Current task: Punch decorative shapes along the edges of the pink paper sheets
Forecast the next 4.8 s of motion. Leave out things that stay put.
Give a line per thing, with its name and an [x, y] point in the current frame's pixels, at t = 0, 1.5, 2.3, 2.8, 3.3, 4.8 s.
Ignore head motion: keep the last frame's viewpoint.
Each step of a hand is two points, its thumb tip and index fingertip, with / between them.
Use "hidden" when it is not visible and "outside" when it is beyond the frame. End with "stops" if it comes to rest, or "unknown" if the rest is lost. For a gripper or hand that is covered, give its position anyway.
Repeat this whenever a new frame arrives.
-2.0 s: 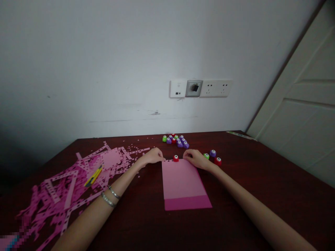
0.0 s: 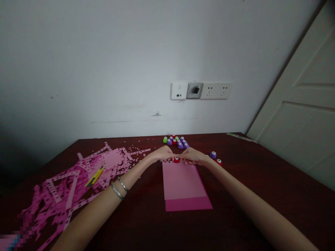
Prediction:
left hand: [178, 156]/[172, 161] [179, 160]/[173, 163] [173, 160]/[173, 163] [174, 160]/[172, 164] [174, 161]/[172, 165] [179, 159]/[172, 163]

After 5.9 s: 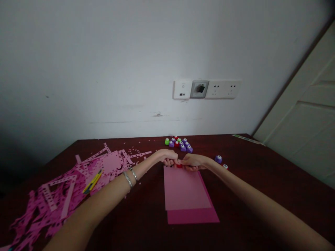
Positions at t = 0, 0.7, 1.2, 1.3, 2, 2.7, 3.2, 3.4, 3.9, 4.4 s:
light pink paper sheet: [185, 186] [185, 186] [185, 187] [185, 187] [186, 191] stops
red craft punch: [179, 165] [179, 166] [179, 164] [179, 164] [179, 164] [179, 165] [208, 168] [219, 174] stops
left hand: [178, 166]/[176, 167] [184, 166]/[176, 166] [171, 174]/[164, 168] [170, 175]/[163, 168] [171, 180]/[165, 171] stops
right hand: [176, 160]/[188, 170] [185, 164]/[189, 167] [187, 178]/[187, 165] [188, 179]/[187, 165] [191, 183]/[187, 164] [181, 167]/[180, 162] [210, 172]/[209, 168] [220, 177]/[219, 173] [212, 172]/[212, 173] [189, 164]/[189, 167]

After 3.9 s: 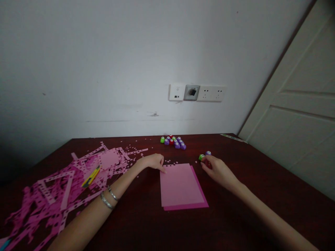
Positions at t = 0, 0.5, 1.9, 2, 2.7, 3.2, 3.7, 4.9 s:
green craft punch: [162, 140] [162, 140] [163, 140] [162, 139] [158, 142] [173, 156] [175, 157] [175, 159]
left hand: [166, 174]/[162, 167] [166, 174]/[161, 168] [163, 143]/[161, 142] [164, 142]/[161, 141] [159, 144]/[159, 143] [170, 158]/[176, 156] [173, 160]/[178, 153] [169, 166]/[167, 161]
right hand: [202, 164]/[202, 165] [183, 159]/[183, 161] [183, 158]/[184, 161] [183, 158]/[184, 161] [183, 158]/[184, 161] [184, 158]/[184, 161] [184, 158]/[185, 161] [184, 163]/[183, 162]

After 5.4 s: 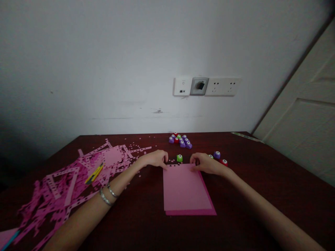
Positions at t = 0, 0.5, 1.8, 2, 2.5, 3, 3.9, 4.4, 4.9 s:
light pink paper sheet: [185, 185] [183, 184] [178, 177] [178, 177] stops
left hand: [168, 171]/[167, 164] [165, 165]/[163, 165] [164, 159]/[160, 160] [165, 155]/[161, 157] [178, 149]/[172, 155] [183, 159]/[175, 159] [184, 158]/[176, 160] [173, 158]/[168, 157] [166, 170]/[161, 159]
right hand: [193, 168]/[192, 165] [191, 162]/[190, 164] [189, 158]/[188, 159] [189, 156]/[189, 156] [179, 152]/[187, 160] [180, 158]/[184, 161] [180, 158]/[187, 161] [184, 154]/[189, 159] [189, 169]/[191, 164]

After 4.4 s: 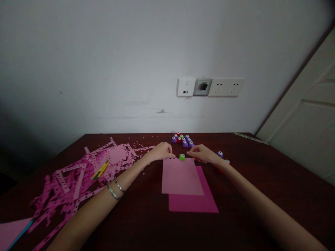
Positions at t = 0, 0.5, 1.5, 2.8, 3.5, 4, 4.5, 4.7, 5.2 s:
light pink paper sheet: [182, 176] [181, 178] [184, 184] stops
green craft punch: [182, 158] [182, 158] [182, 158] [234, 162] stops
purple craft punch: [174, 139] [174, 139] [174, 139] [174, 139] [174, 139] [176, 146] [184, 156] stops
left hand: [176, 157]/[171, 156] [169, 168]/[164, 158] [170, 173]/[168, 160] [168, 155]/[167, 154] [175, 143]/[175, 140] [179, 148]/[174, 147] [188, 159]/[181, 155] [191, 159]/[181, 156] [174, 166]/[171, 163]
right hand: [186, 153]/[191, 159] [191, 169]/[194, 164] [184, 160]/[182, 156] [235, 160]/[235, 155] [198, 172]/[194, 175] [200, 172]/[197, 174] [199, 172]/[197, 174] [199, 172]/[197, 174] [197, 165]/[193, 165]

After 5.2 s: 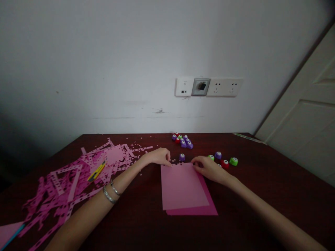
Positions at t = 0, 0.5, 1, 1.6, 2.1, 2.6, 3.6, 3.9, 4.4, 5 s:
light pink paper sheet: [182, 185] [182, 185] [181, 186] [181, 185] [180, 182] [179, 180] stops
left hand: [172, 167]/[169, 164] [169, 172]/[168, 167] [169, 172]/[169, 166] [168, 167]/[167, 165] [168, 164]/[167, 164] [168, 161]/[167, 162] [177, 149]/[172, 155] [182, 151]/[177, 157] [185, 153]/[181, 161] [190, 158]/[180, 161]
right hand: [195, 166]/[192, 166] [185, 160]/[184, 155] [187, 160]/[184, 157] [193, 162]/[192, 162] [192, 162]/[192, 162] [193, 160]/[192, 162] [186, 153]/[195, 160] [185, 153]/[193, 161] [184, 155]/[191, 164] [186, 159]/[191, 163]

